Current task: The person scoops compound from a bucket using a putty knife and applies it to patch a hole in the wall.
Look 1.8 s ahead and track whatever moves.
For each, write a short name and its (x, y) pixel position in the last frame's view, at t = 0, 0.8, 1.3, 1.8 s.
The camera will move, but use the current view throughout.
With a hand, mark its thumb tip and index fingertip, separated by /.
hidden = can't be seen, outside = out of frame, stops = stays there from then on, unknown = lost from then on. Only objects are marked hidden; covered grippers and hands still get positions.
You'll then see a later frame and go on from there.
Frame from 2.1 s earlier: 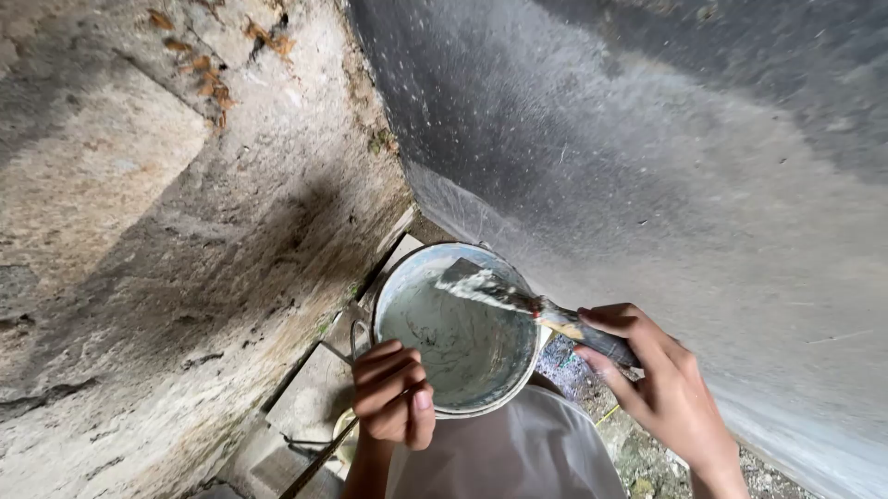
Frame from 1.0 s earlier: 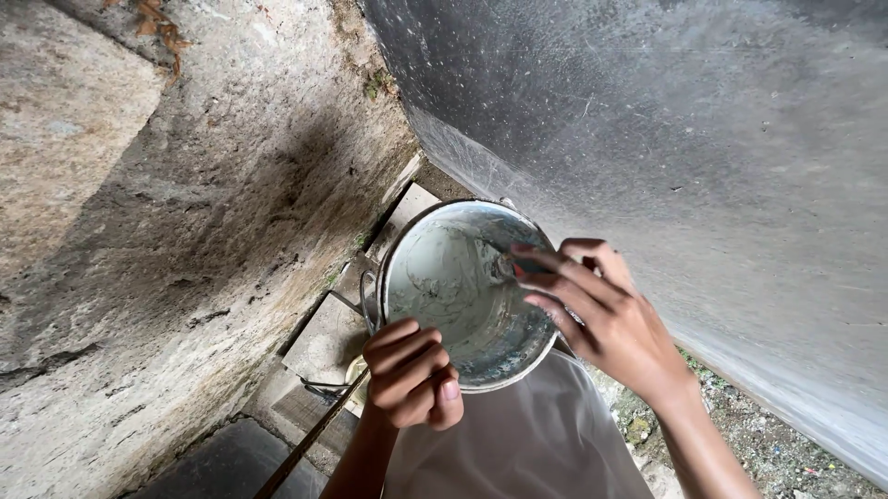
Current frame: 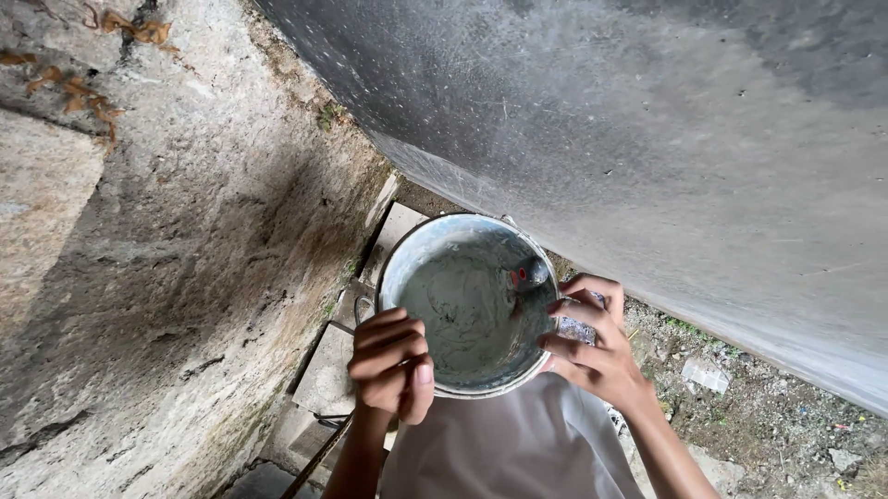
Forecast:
white plastic bucket: (468, 305) (479, 288) (500, 289) (521, 278)
putty knife with red and black handle: (519, 280) (528, 264) (451, 274) (404, 272)
left hand: (425, 358)/(415, 369) (500, 289)/(532, 269) (406, 299)/(415, 287) (351, 288)/(336, 278)
right hand: (531, 370)/(541, 343) (533, 360)/(545, 339) (546, 360)/(560, 346) (564, 357)/(578, 337)

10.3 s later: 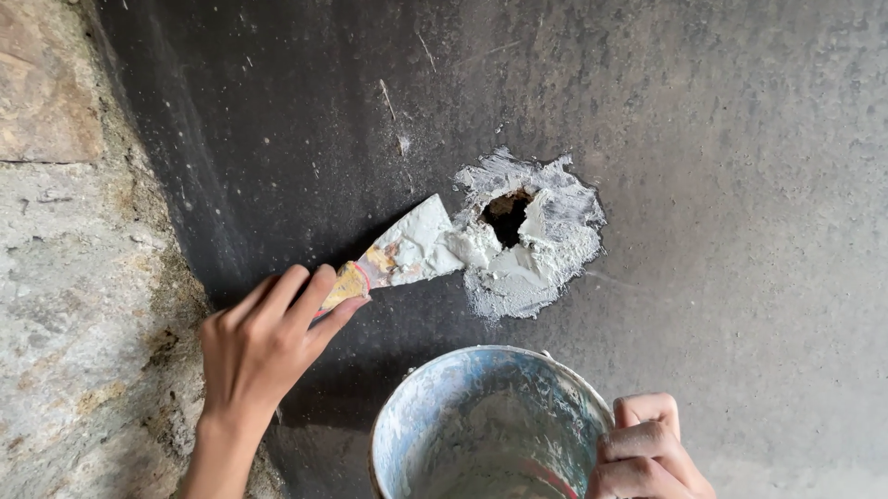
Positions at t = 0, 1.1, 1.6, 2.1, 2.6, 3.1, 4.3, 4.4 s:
white plastic bucket: (495, 434) hidden hidden outside outside outside outside outside
putty knife with red and black handle: (366, 273) (359, 350) outside outside outside outside outside outside
left hand: (353, 303)/(322, 276) (341, 378)/(315, 351) outside outside outside outside outside outside

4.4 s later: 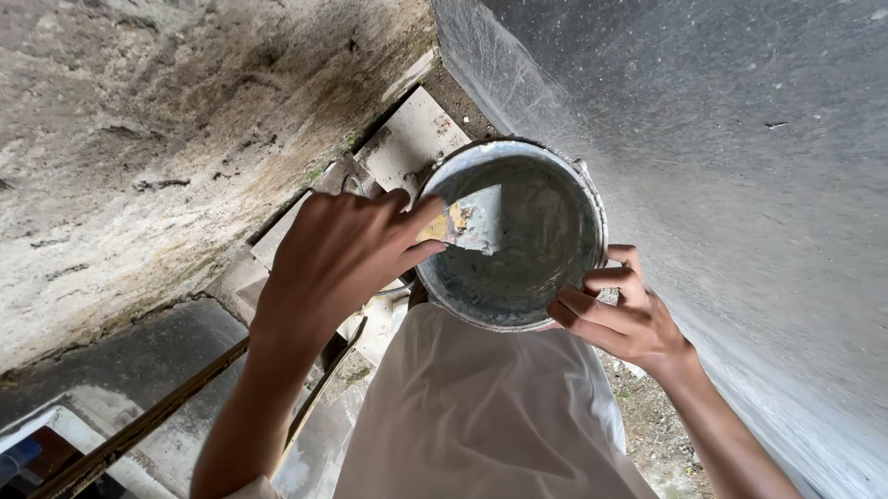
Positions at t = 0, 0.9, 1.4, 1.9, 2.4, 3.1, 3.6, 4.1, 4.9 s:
white plastic bucket: (511, 234) (534, 230) (523, 223) (510, 224) (513, 242) (506, 245) (515, 235) (507, 254) (498, 265)
putty knife with red and black handle: (447, 222) (470, 181) (478, 186) (469, 183) (488, 213) (480, 235) (510, 239) (498, 226) (471, 246)
left hand: (430, 242)/(415, 204) (482, 204)/(489, 164) (438, 217)/(435, 202) (424, 209)/(414, 193) (434, 208)/(428, 191) (445, 192)/(441, 175) (444, 189)/(444, 169) (442, 203)/(442, 181) (436, 205)/(440, 185)
right hand: (549, 329)/(552, 315) (545, 330)/(549, 327) (523, 314)/(527, 317) (526, 331)/(534, 273) (575, 235)/(549, 236) (536, 260)/(521, 244) (555, 275)/(551, 257) (528, 262)/(531, 230) (472, 256)/(491, 271)

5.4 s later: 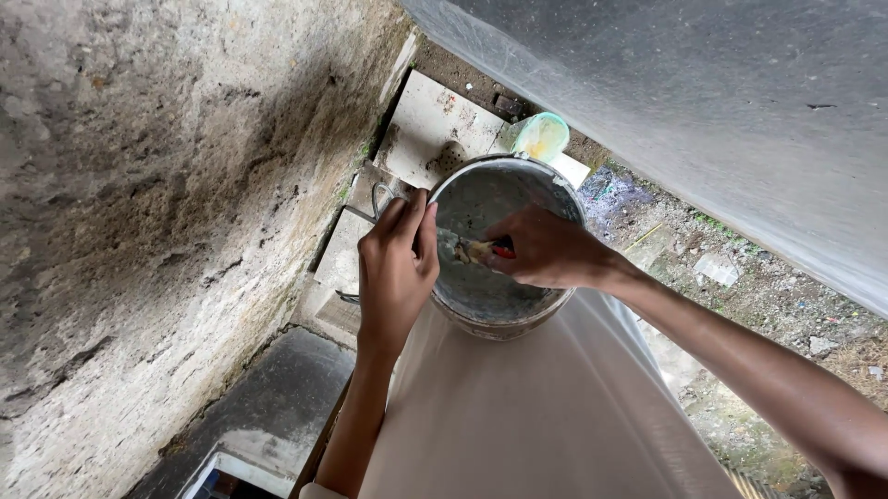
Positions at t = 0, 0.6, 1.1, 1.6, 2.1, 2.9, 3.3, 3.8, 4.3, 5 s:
white plastic bucket: (505, 245) (503, 251) (504, 243) (504, 252) (507, 252) (502, 238) (486, 236) (499, 236) (500, 233) (514, 232)
putty knife with red and black handle: (472, 251) (496, 201) (467, 239) (510, 205) (494, 207) (464, 221) (466, 226) (526, 233) (626, 207) (641, 190)
left hand: (428, 213)/(427, 192) (433, 214)/(429, 194) (435, 206)/(432, 186) (431, 212)/(428, 191) (438, 218)/(435, 199) (436, 217)/(432, 196) (434, 220)/(426, 202) (408, 213)/(399, 186) (368, 201)/(366, 174) (391, 205)/(388, 177)
right hand: (477, 258)/(483, 255) (545, 237)/(518, 203) (515, 245)/(478, 243) (529, 229)/(546, 234) (506, 218)/(523, 222) (469, 230)/(477, 234) (479, 234)/(476, 232) (558, 279)/(545, 245) (622, 283)/(628, 252) (622, 265)/(626, 239)

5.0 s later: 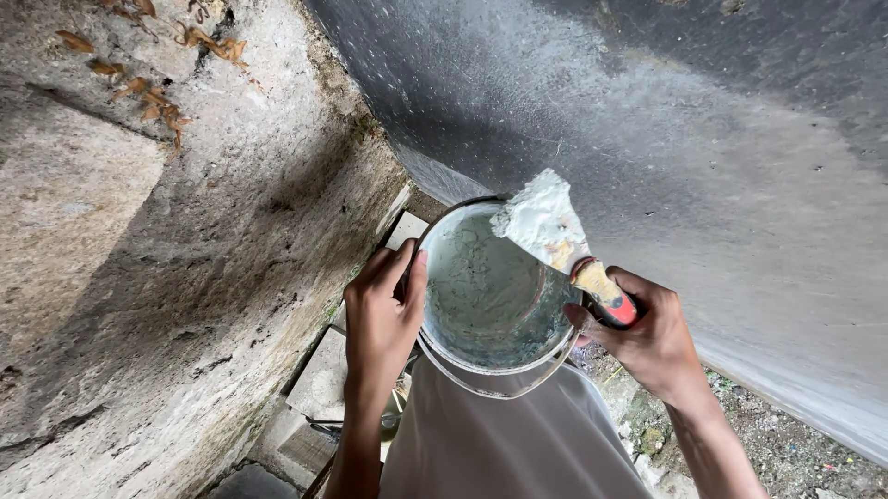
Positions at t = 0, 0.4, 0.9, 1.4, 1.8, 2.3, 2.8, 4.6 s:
white plastic bucket: (497, 287) (490, 302) (481, 281) (620, 281) hidden hidden hidden hidden
putty knife with red and black handle: (579, 265) (590, 261) (621, 254) (800, 224) hidden hidden hidden hidden
left hand: (417, 261)/(415, 246) (450, 373)/(450, 320) (436, 359)/(432, 365) unknown
right hand: (570, 314)/(573, 298) (573, 316)/(579, 287) (607, 296)/(614, 304) (850, 304)/(837, 259) unknown

